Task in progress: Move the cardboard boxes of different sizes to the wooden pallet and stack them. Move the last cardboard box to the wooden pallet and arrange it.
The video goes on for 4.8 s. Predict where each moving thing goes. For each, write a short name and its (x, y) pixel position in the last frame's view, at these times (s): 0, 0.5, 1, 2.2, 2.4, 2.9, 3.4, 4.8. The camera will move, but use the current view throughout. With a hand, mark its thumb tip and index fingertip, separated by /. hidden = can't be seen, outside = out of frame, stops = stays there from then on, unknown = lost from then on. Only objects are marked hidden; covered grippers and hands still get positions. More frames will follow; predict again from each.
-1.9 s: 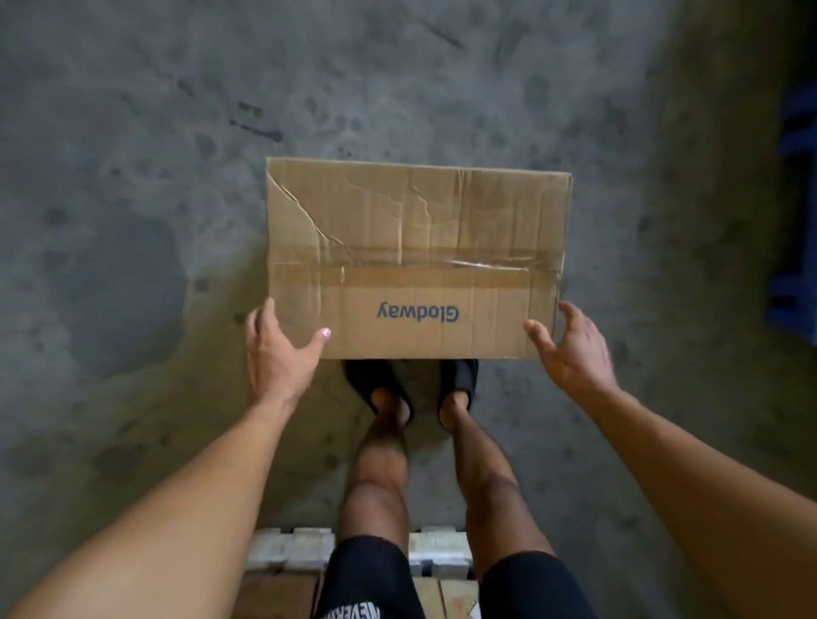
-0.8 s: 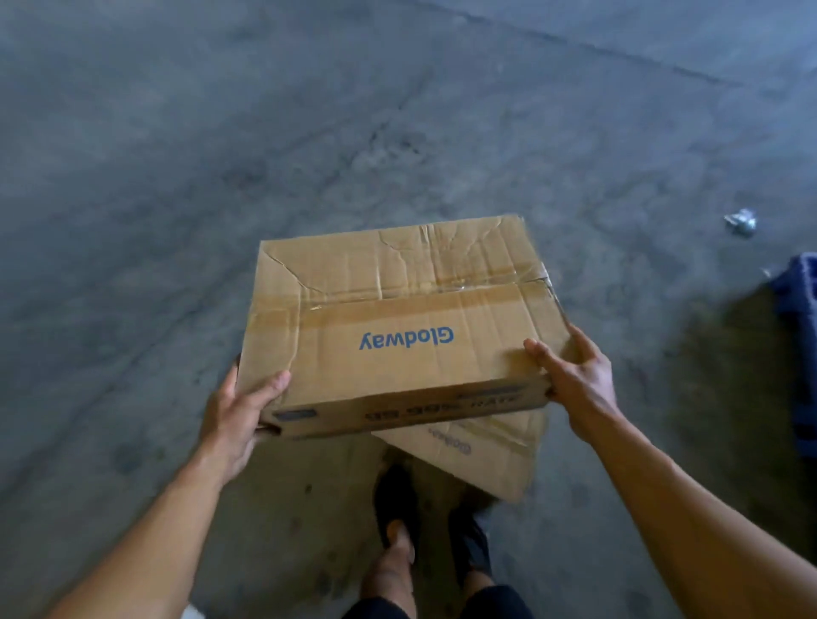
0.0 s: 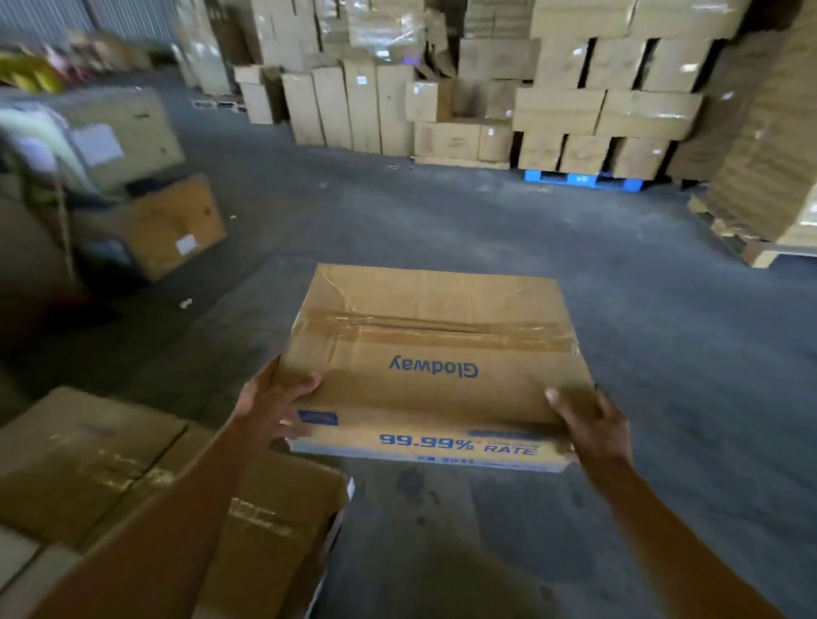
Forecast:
Glodway cardboard box with blue print: (434, 364) (309, 329) (246, 315) (93, 348) (82, 372) (55, 413) (62, 386) hidden
left hand: (324, 383)/(302, 357) (223, 380)/(183, 378) (213, 388)/(156, 425) (159, 361)/(162, 399) (151, 373)/(159, 414) (148, 413)/(157, 446) (145, 394)/(159, 422) (547, 371)/(582, 382)
right hand: (544, 392)/(581, 384) (394, 313)/(418, 301) (304, 275)/(310, 264) (57, 309)/(37, 317) (40, 336)/(18, 346) (30, 373)/(4, 382) (46, 363)/outside (462, 433)/(461, 489)

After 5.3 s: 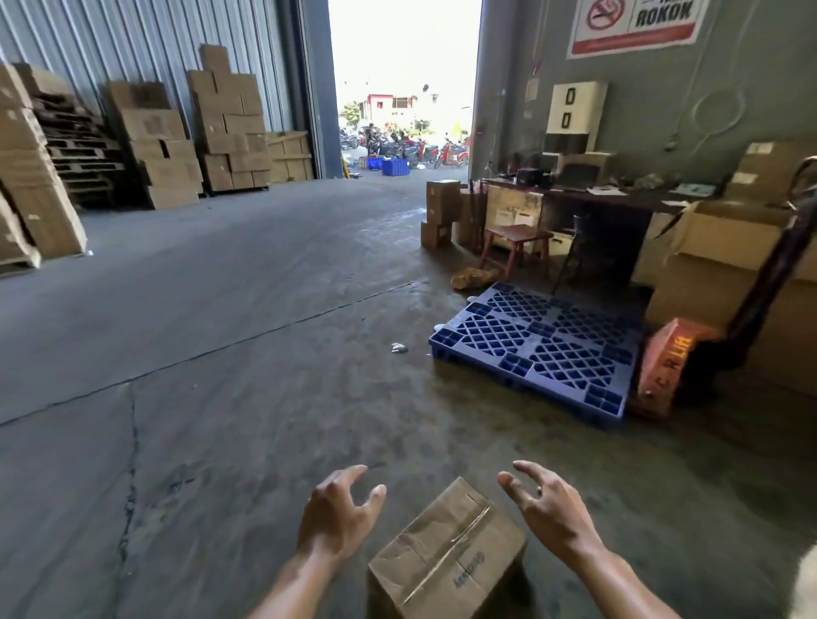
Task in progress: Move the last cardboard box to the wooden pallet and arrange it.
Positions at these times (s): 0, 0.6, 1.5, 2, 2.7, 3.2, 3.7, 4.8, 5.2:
Glodway cardboard box with blue print: (447, 555) (447, 555) (444, 559) (444, 494) (487, 381) (544, 496) outside hidden outside
left hand: (382, 488)/(367, 468) (438, 487)/(417, 487) outside (405, 515)/(393, 523) (413, 380)/(386, 363) (397, 495)/(370, 425) outside unknown
right hand: (498, 473)/(510, 464) (484, 449)/(488, 443) (506, 543)/(514, 531) (498, 466)/(500, 462) (577, 399)/(607, 400) outside unknown

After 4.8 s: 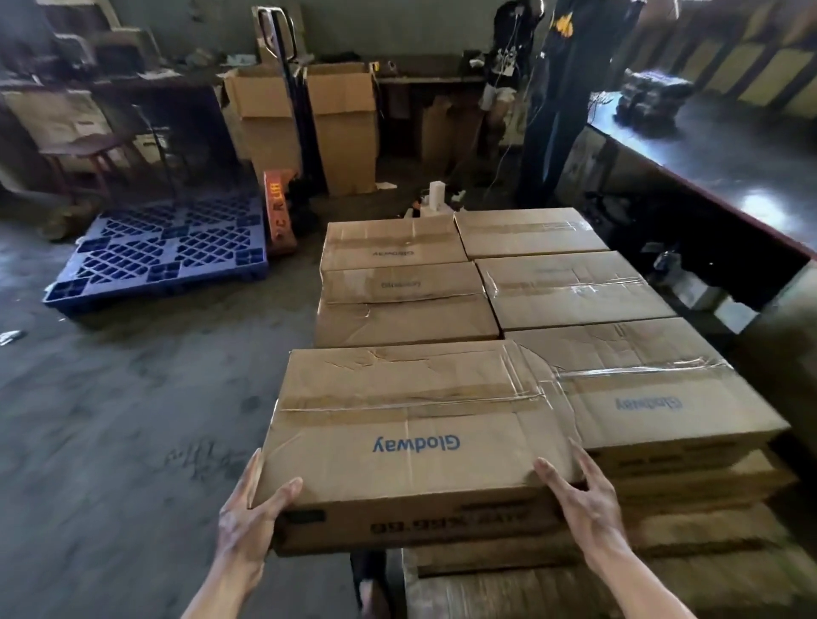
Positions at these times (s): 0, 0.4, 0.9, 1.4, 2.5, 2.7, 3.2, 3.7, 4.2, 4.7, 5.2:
Glodway cardboard box with blue print: (415, 434) (407, 410) (411, 413) (397, 407) (397, 407) (397, 407) (397, 407) (397, 407) (397, 407) (379, 435) (375, 432)
cardboard box with diamond label: hidden hidden hidden (447, 519) hidden hidden hidden hidden hidden (396, 457) (392, 458)
left hand: (301, 488)/(259, 448) (324, 441)/(287, 415) (333, 458)/(297, 432) (312, 422)/(282, 385) (15, 198)/(6, 145) (119, 175)/(122, 141) (268, 211)/(285, 197) (209, 328)/(236, 331) (208, 438)/(239, 431) (344, 468)/(368, 446) (347, 478)/(360, 455)
right hand: (535, 461)/(562, 436) (503, 420)/(533, 411) (506, 434)/(532, 411) (504, 411)/(531, 386) (186, 222)/(249, 199) (253, 203)/(299, 195) (314, 244)/(352, 250) (207, 344)/(225, 371) (272, 363)/(295, 375) (311, 407)/(310, 400) (318, 420)/(314, 409)

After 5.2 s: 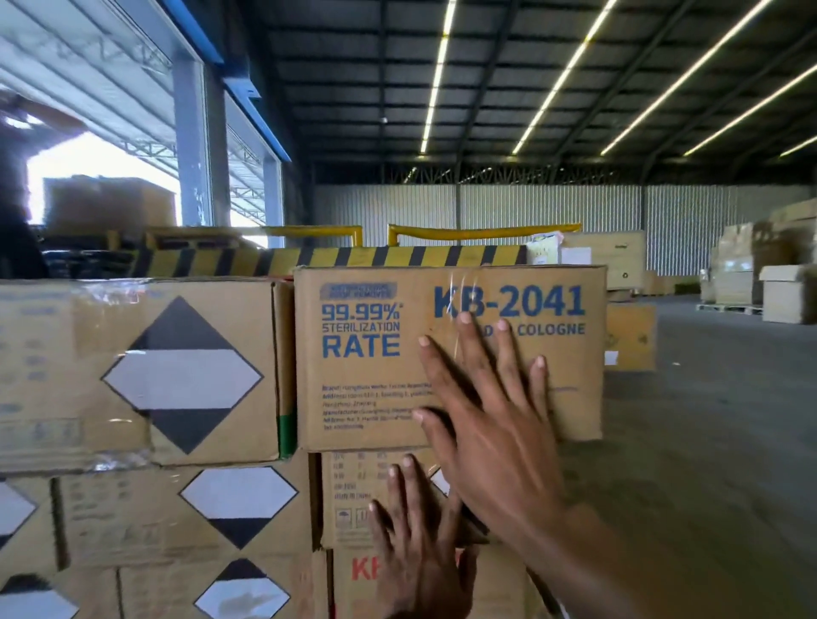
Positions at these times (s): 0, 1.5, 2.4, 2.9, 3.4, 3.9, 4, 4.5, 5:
Glodway cardboard box with blue print: (449, 357) (437, 327) (433, 326) (441, 326) stops
cardboard box with green stripe and diamond label: (140, 373) (140, 373) (140, 373) (140, 373) (140, 373) (223, 348) (220, 346) (213, 329) (219, 325)
cardboard box with diamond label: (428, 498) (434, 450) (434, 441) (448, 436) stops
cardboard box with diamond label: (185, 513) (185, 513) (185, 513) (185, 513) (185, 513) (174, 502) (173, 503) (187, 488) (214, 470)
left hand: (476, 565)/(451, 468) (471, 496)/(449, 438) (466, 508)/(436, 443) (371, 563)/(319, 480) (209, 575)/(180, 494) (216, 567)/(200, 482) (216, 573)/(196, 488) (216, 567)/(201, 487) (241, 537)/(228, 467)
right hand: (421, 411)/(432, 338) (418, 372)/(424, 322) (413, 371)/(424, 315) (321, 379)/(357, 308) (55, 442)/(99, 336) (67, 420)/(80, 329) (60, 423)/(69, 334) (96, 423)/(94, 338) (140, 408)/(138, 332)

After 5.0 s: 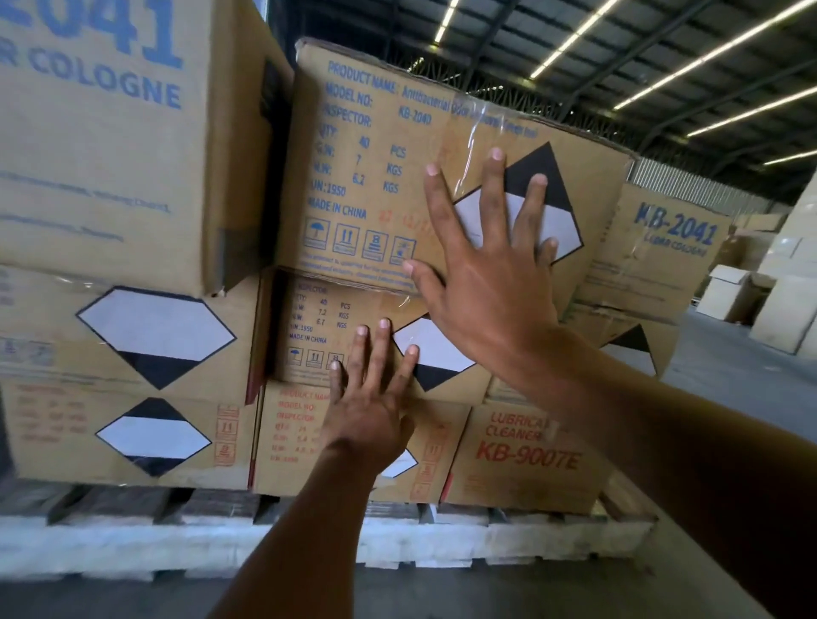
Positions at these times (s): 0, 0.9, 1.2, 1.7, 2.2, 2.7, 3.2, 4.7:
cardboard box with green stripe and diamond label: (447, 185) (429, 190) (431, 195) (446, 201) stops
Glodway cardboard box with blue print: (108, 140) (108, 140) (108, 140) (108, 140) (108, 140) (128, 119) (197, 125) (228, 144)
cardboard box with diamond label: (128, 334) (128, 334) (128, 334) (128, 334) (128, 334) (83, 328) (116, 305) (130, 286)
left hand: (411, 411)/(411, 342) (409, 396)/(409, 335) (411, 401)/(411, 335) (360, 422)/(320, 328) (178, 421)/(131, 323) (153, 378)/(152, 306) (168, 372)/(172, 300) (147, 369)/(161, 298)
right hand: (408, 261)/(438, 166) (399, 242)/(420, 176) (398, 249)/(417, 177) (403, 190)/(447, 135) outside outside (12, 168)/outside (138, 200)/(136, 108)

